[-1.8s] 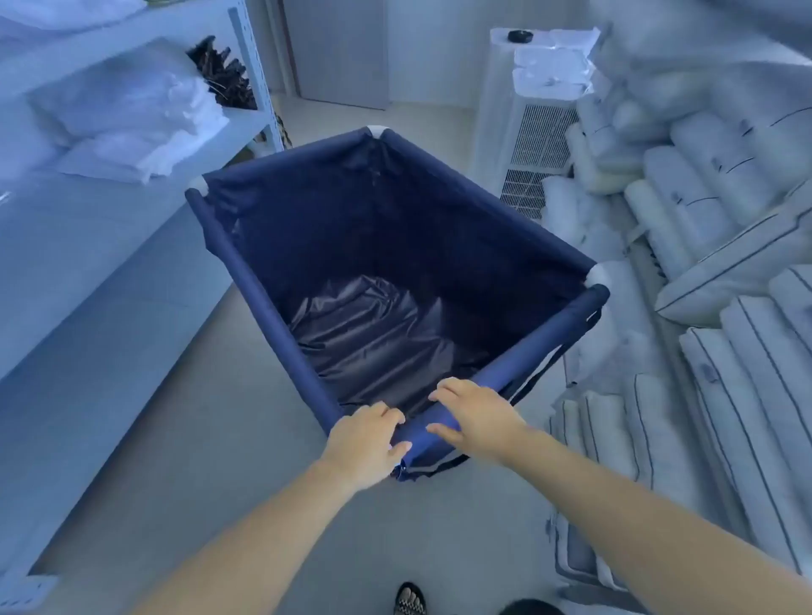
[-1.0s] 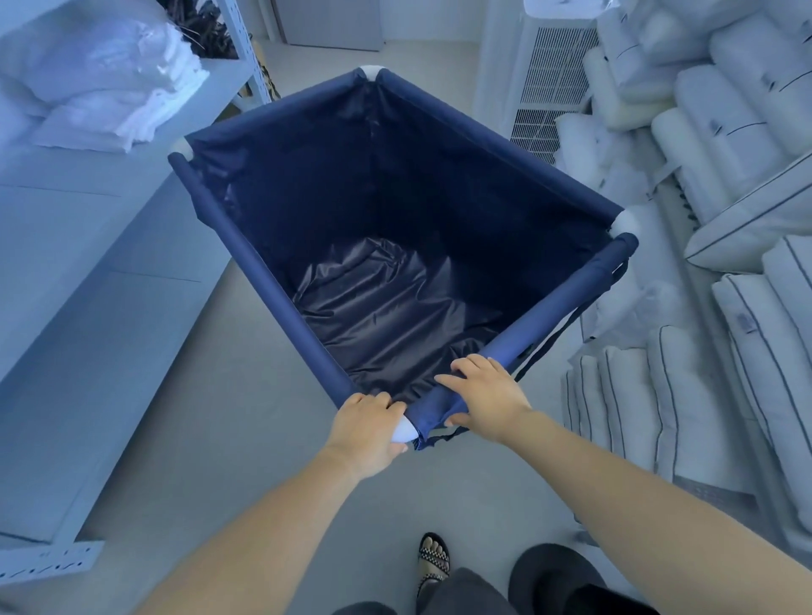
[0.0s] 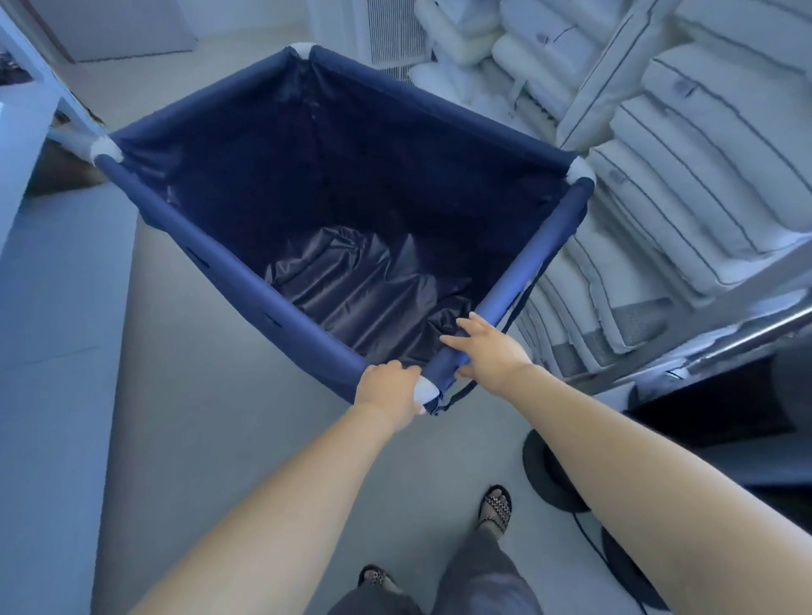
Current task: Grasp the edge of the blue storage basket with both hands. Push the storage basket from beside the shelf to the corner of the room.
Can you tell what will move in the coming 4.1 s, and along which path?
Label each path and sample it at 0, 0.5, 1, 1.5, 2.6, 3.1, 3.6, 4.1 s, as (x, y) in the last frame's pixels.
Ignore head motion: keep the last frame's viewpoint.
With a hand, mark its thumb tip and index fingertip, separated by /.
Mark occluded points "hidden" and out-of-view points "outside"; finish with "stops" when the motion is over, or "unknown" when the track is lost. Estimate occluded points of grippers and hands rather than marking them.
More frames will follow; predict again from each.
blue fabric storage basket: (349, 213) (413, 235) (503, 248) (517, 250) (440, 249) (438, 238) (438, 205) (425, 207)
left hand: (425, 402)/(413, 366) (442, 442)/(437, 411) (524, 457)/(477, 444) (546, 441)/(515, 422) (385, 449)/(373, 430) (450, 414)/(425, 410) (438, 377)/(414, 380) (464, 364)/(439, 374)
right hand: (456, 362)/(439, 322) (491, 401)/(474, 365) (577, 406)/(557, 366) (589, 411)/(567, 376) (446, 430)/(452, 397) (519, 386)/(522, 380) (500, 349)/(522, 353) (511, 320)/(526, 323)

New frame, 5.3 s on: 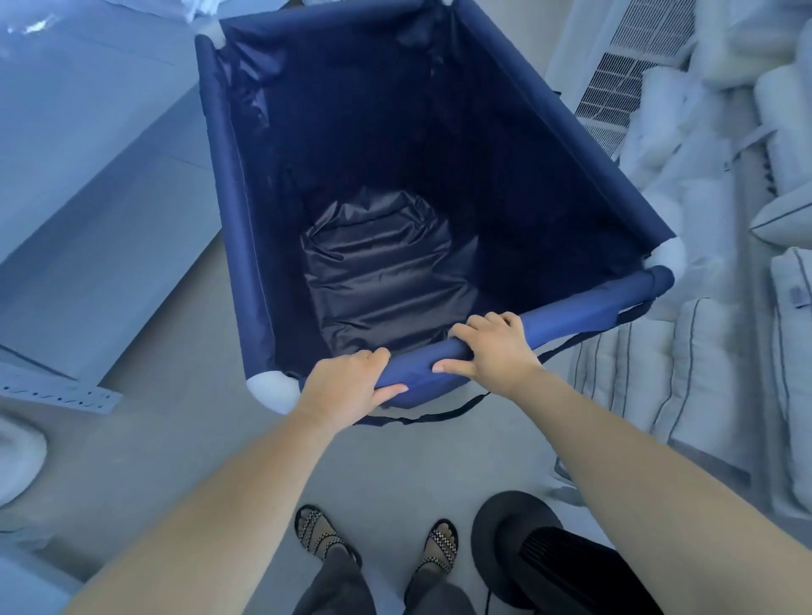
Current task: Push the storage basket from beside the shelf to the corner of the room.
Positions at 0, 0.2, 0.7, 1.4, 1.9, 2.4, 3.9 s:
blue fabric storage basket: (400, 184) (385, 178) (391, 171) (407, 177) (413, 144) (407, 83) outside
left hand: (402, 384)/(370, 372) (339, 375)/(313, 356) (323, 362)/(294, 345) (357, 349)/(341, 337) (359, 299)/(344, 288) (365, 232)/(352, 227) (378, 68)/(364, 65)
right hand: (431, 362)/(452, 342) (379, 362)/(397, 339) (431, 343)/(450, 346) (436, 343)/(458, 342) (434, 289)/(454, 301) (438, 226)/(455, 236) (428, 49)/(441, 72)

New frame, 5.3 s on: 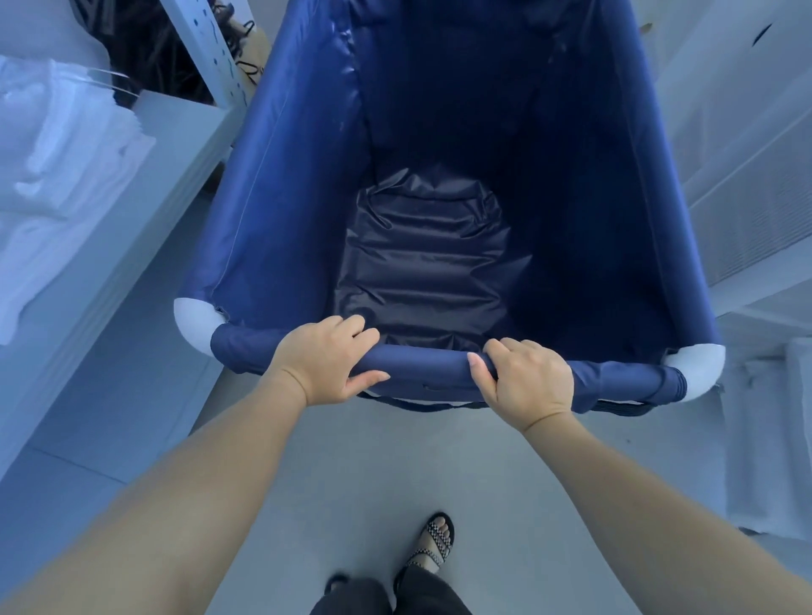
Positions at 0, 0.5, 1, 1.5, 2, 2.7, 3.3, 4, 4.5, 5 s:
blue fabric storage basket: (447, 171) (457, 83) (476, 30) outside outside outside outside outside outside outside
left hand: (375, 376)/(353, 351) (382, 270)/(363, 247) (384, 202)/(370, 177) (406, 166)/(392, 144) (430, 113)/(416, 93) (438, 41)/(422, 26) outside outside outside outside
right hand: (476, 348)/(499, 371) (473, 244)/(491, 269) (469, 181)/(486, 210) (486, 143)/(502, 169) (505, 77)/(520, 102) (501, 11)/(513, 35) outside outside outside outside

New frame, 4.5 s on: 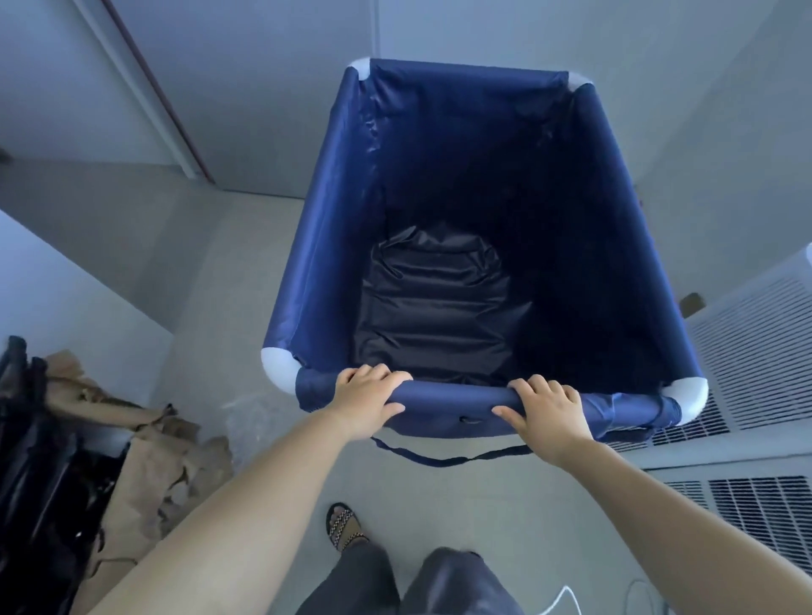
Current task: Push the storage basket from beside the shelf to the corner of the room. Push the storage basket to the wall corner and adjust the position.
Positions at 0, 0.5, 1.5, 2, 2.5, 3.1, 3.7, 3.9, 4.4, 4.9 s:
blue fabric storage basket: (472, 235) (472, 207) (522, 158) (520, 146) (508, 150) (526, 166) (511, 192) (496, 199) (448, 202) (416, 223)
left hand: (401, 397)/(409, 374) (383, 341)/(399, 325) (397, 257)/(409, 248) (397, 233)/(412, 231) (389, 232)/(404, 226) (390, 236)/(393, 219) (371, 260)/(368, 239) (358, 278)/(354, 257) (324, 312)/(331, 293) (298, 354)/(308, 326)
right hand: (496, 403)/(511, 382) (479, 365)/(497, 352) (466, 294)/(488, 295) (465, 274)/(486, 278) (449, 277)/(475, 282) (430, 280)/(451, 281) (424, 309)/(437, 305) (416, 324)/(431, 318) (397, 361)/(420, 351) (385, 396)/(410, 383)

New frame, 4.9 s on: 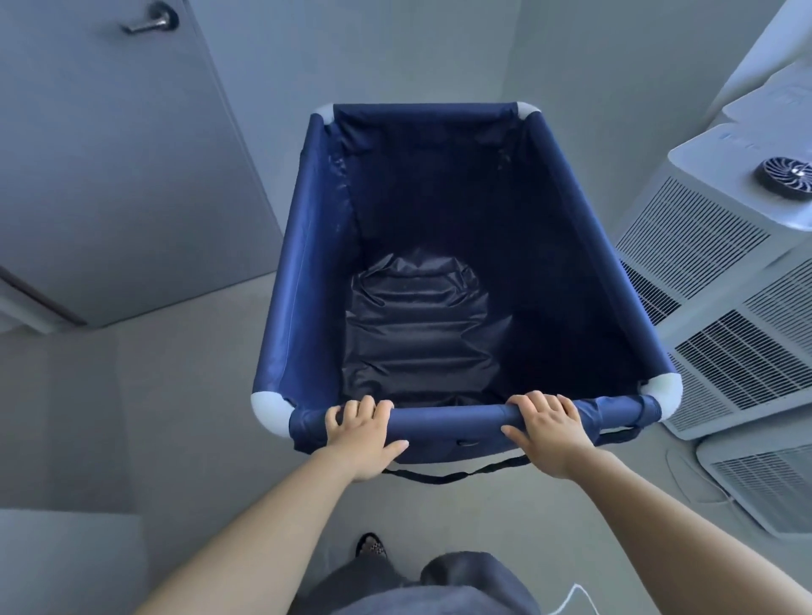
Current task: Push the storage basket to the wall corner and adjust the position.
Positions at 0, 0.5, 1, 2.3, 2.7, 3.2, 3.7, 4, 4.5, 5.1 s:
blue fabric storage basket: (441, 260) (468, 285) (476, 313) (414, 217) (413, 183) (429, 151) (436, 123) (440, 107) (449, 88) (467, 74)
left hand: (405, 434)/(388, 404) (418, 468)/(391, 450) (442, 517)/(408, 499) (378, 365)/(376, 349) (369, 315)/(367, 301) (367, 268)/(362, 259) (368, 227)/(365, 221) (372, 201)/(371, 195) (377, 171)/(378, 166) (395, 145)/(396, 144)
right hand: (503, 421)/(507, 399) (538, 457)/(538, 432) (562, 487)/(553, 452) (491, 352)/(503, 331) (472, 313)/(486, 298) (455, 269)/(472, 263) (449, 234)/(466, 231) (448, 209)/(465, 208) (444, 185)/(464, 183) (445, 161)/(462, 165)

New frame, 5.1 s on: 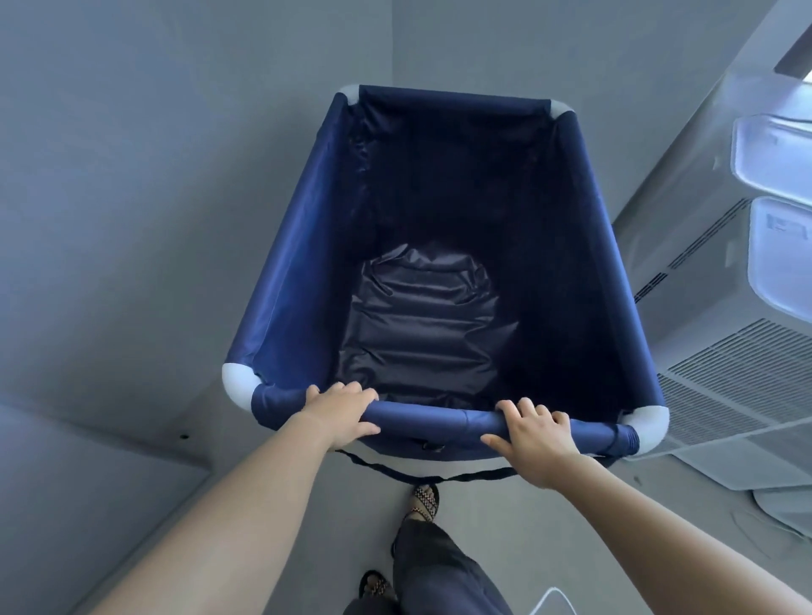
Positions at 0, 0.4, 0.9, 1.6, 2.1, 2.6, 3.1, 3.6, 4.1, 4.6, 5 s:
blue fabric storage basket: (450, 254) (464, 223) (462, 198) (446, 194) (453, 241) (444, 300) (411, 333) (402, 311) (405, 248) (404, 222) (406, 194)
left hand: (379, 421)/(371, 400) (377, 369)/(372, 353) (370, 330)/(371, 318) (363, 327)/(366, 313) (352, 379)/(345, 354) (333, 475)/(322, 441) (329, 541)/(329, 510) (339, 508)/(337, 478) (346, 419)/(344, 400) (348, 380)/(350, 362) (346, 337)/(348, 321)
right hand: (483, 430)/(499, 405) (452, 384)/(466, 359) (452, 353)/(466, 341) (434, 344)/(460, 338) (445, 418)/(460, 373) (446, 507)/(449, 460) (450, 557)/(474, 496) (456, 507)/(475, 469) (450, 415)/(465, 394) (445, 374)/(463, 359) (435, 337)/(455, 327)

